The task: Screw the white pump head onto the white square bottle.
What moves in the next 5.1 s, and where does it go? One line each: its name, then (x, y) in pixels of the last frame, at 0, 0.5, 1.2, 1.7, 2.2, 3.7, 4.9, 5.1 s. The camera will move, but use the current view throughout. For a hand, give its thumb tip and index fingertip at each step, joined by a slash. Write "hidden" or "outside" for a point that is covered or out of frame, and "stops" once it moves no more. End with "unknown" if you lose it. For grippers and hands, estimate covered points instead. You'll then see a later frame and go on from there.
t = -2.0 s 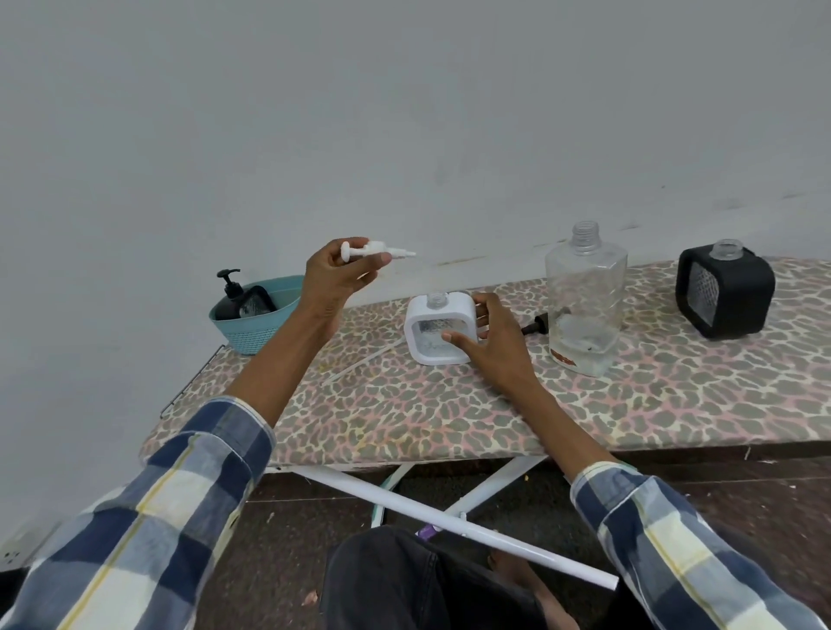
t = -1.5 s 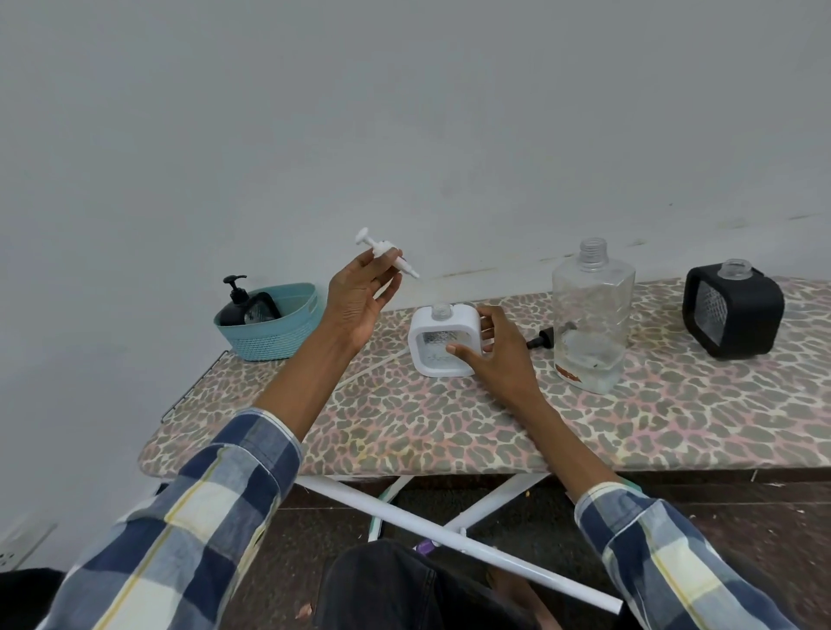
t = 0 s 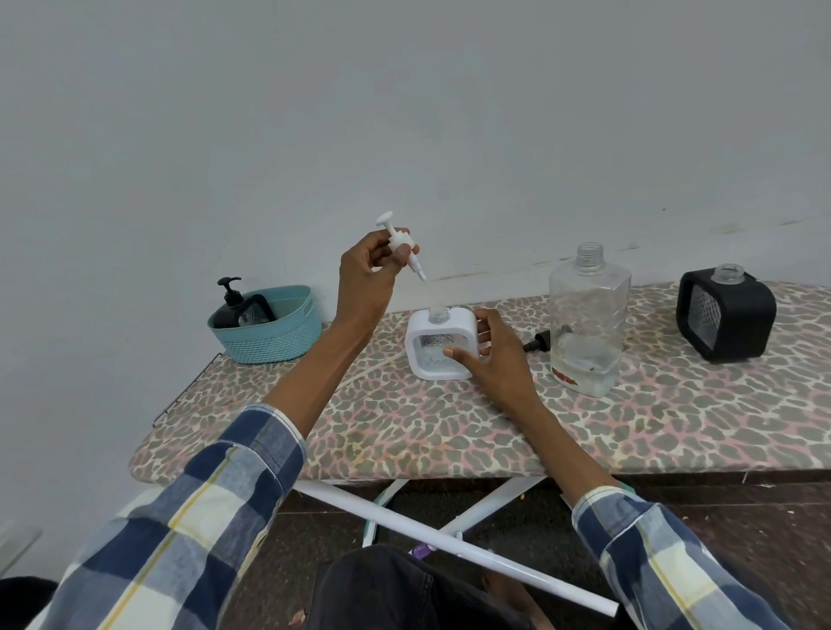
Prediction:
white pump head: (401, 243) (424, 280) (437, 299) (438, 304) (436, 305) (437, 305) (458, 287) (458, 289)
white square bottle: (441, 344) (443, 346) (447, 344) (449, 345) (449, 345) (449, 346) (482, 346) (486, 351)
left hand: (405, 249)/(404, 239) (424, 290)/(429, 276) (449, 306)/(437, 299) (428, 304)/(444, 299) (424, 307)/(444, 298) (431, 305)/(441, 301) (506, 284)/(517, 264) (507, 291)/(515, 274)
right hand: (446, 346)/(469, 314) (445, 345)/(468, 315) (445, 343)/(468, 316) (446, 344)/(468, 317) (445, 344)/(467, 319) (448, 342)/(465, 308) (502, 301)/(462, 305) (489, 308)/(453, 321)

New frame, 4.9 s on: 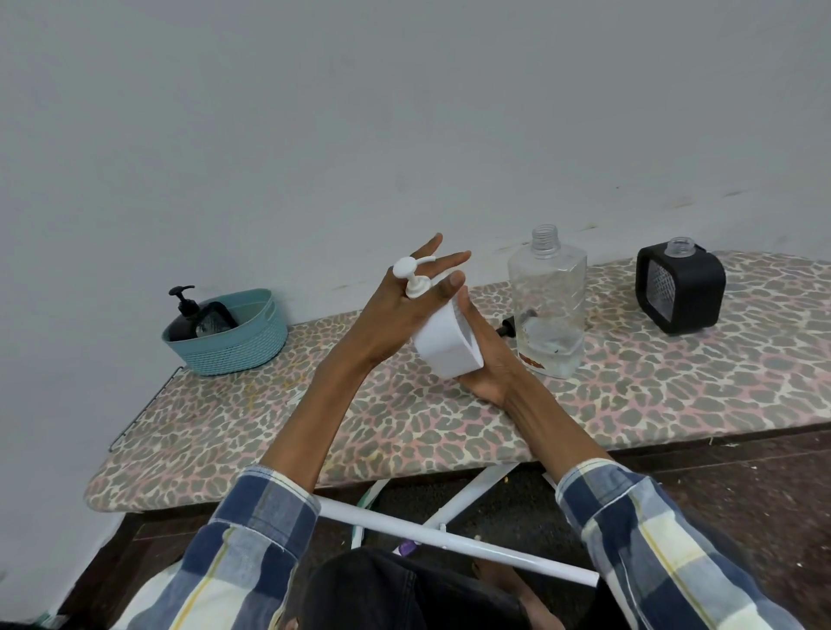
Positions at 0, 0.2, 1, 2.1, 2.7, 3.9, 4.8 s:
white pump head: (414, 279) (415, 281) (398, 282) (288, 264) (176, 254) (213, 298) (203, 302)
white square bottle: (445, 338) (450, 342) (438, 324) (327, 305) (210, 287) (231, 321) (214, 325)
left hand: (461, 272)/(473, 251) (463, 279)/(471, 262) (439, 263)/(434, 248) (314, 297)/(297, 299) (198, 287)/(173, 282) (230, 330)/(193, 324) (244, 325)/(209, 314)
right hand: (463, 290)/(423, 297) (452, 298)/(416, 314) (467, 290)/(426, 294) (406, 333)/(412, 321) (341, 354)/(337, 349) (342, 364)/(336, 368) (340, 374)/(336, 378)

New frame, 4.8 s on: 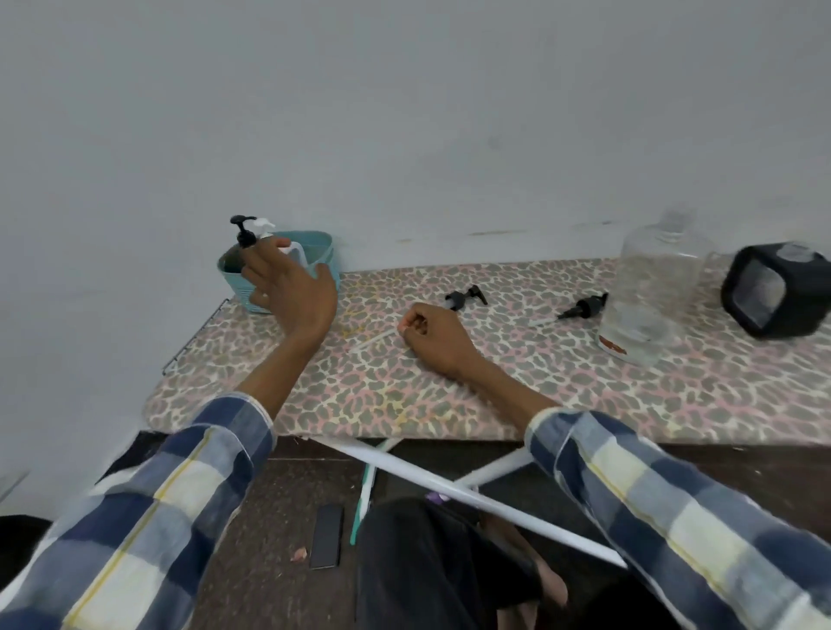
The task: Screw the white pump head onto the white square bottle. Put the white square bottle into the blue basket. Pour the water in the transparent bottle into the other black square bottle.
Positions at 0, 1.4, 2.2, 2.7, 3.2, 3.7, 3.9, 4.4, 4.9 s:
black square bottle: (776, 292) (776, 282) (748, 357) (589, 349) (495, 312) (498, 311) (500, 311) (508, 313) (521, 318)
large transparent bottle: (653, 291) (653, 291) (653, 291) (653, 291) (649, 291) (652, 291) (648, 292) (626, 288) (616, 290)
left hand: (317, 266)/(283, 249) (660, 281)/(621, 266) (716, 327)/(660, 347) (595, 369)/(575, 346) (507, 328)/(473, 310) (517, 326)/(476, 302) (513, 332)/(471, 298) (520, 330)/(484, 297) (534, 334)/(497, 301)
right hand: (407, 330)/(403, 334) (793, 274)/outside (813, 333)/(809, 352) (695, 310)/(686, 330) (626, 329)/(676, 291) (638, 329)/(695, 284) (617, 313)/(657, 279) (616, 326)/(638, 267) (628, 325)/(631, 264)

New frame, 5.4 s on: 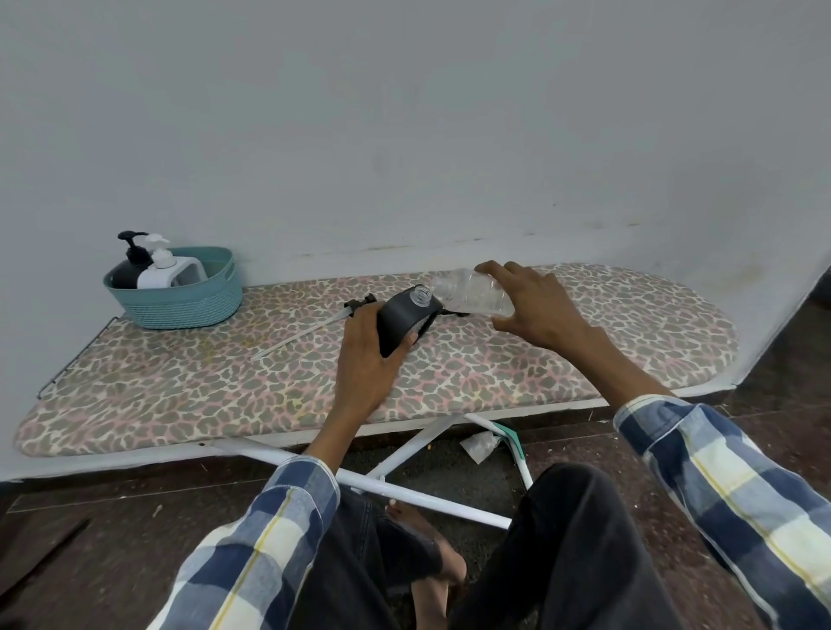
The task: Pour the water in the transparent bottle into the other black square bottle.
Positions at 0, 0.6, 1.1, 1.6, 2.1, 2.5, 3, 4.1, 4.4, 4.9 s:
large transparent bottle: (476, 294) (481, 295) (480, 298) (481, 294) (483, 290) (485, 288) (485, 285) stops
left hand: (412, 331)/(386, 307) (414, 342)/(384, 328) (417, 341)/(386, 327) (397, 328)/(383, 299) (392, 319)/(378, 284) stops
right hand: (490, 319)/(481, 268) (496, 322)/(487, 268) (494, 322)/(483, 268) (497, 316)/(482, 264) (500, 309)/(482, 260) (503, 306)/(482, 257) (505, 301)/(480, 253) (507, 292)/(476, 250) stops

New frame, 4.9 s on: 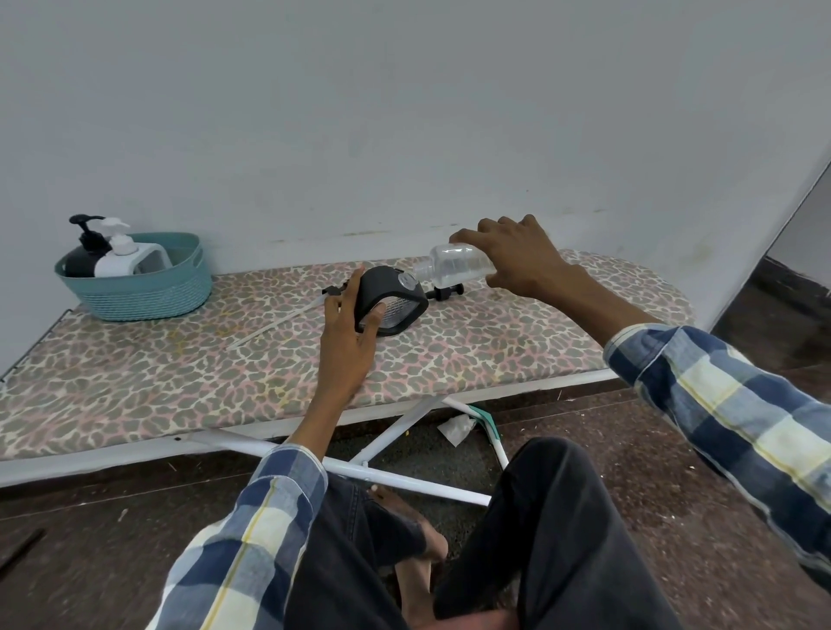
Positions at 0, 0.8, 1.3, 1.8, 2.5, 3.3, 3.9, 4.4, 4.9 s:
right hand: (487, 274)/(455, 231) (487, 270)/(454, 228) (486, 270)/(453, 227) (486, 267)/(449, 226) (489, 269)/(452, 230) (487, 267)/(451, 226) (485, 268)/(448, 227) (480, 255)/(439, 218) (481, 257)/(442, 219)

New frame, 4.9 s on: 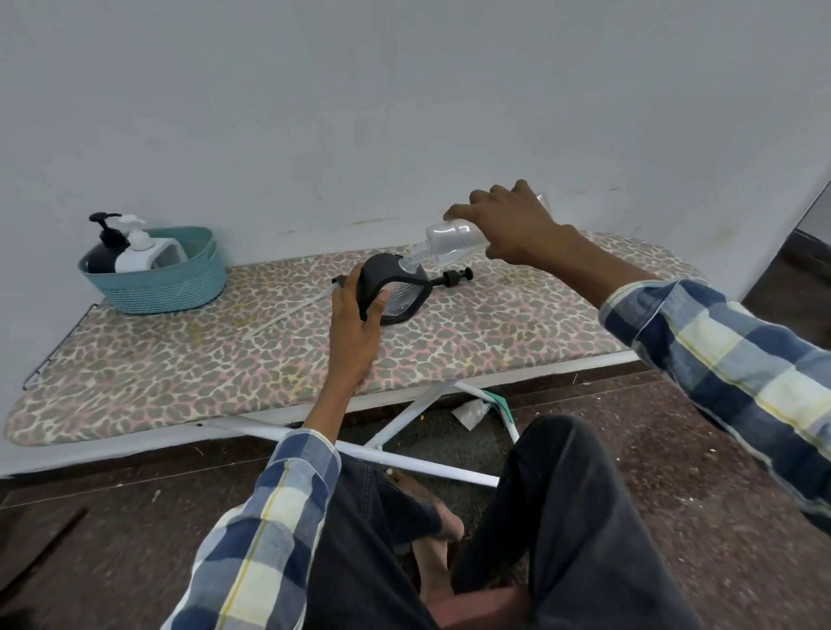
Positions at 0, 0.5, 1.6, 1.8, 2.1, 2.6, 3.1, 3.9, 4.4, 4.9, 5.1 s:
black square bottle: (395, 288) (395, 289) (393, 288) (393, 288) (388, 288) (380, 290) (375, 292) (343, 289) stops
large transparent bottle: (469, 234) (470, 236) (469, 239) (462, 253) (473, 240) (501, 260) stops
black pump head with short tube: (452, 278) (452, 278) (452, 278) (452, 278) (452, 278) (452, 278) (452, 278) (447, 281) (400, 235) (412, 288) (410, 287)
left hand: (384, 290)/(360, 267) (382, 292)/(360, 268) (382, 291)/(360, 267) (380, 290)/(357, 268) (377, 285)/(357, 271) (372, 292)/(355, 287) (377, 303)/(351, 289) (348, 299)/(319, 290) stops
right hand: (488, 242)/(447, 205) (489, 241)/(449, 204) (492, 243)/(452, 209) (478, 267)/(453, 222) (462, 271)/(481, 221) (474, 291)/(507, 256) (481, 295)/(492, 289) (444, 294)/(435, 278) (406, 234)/(398, 221) (397, 297)/(411, 277) (412, 300)/(418, 276)

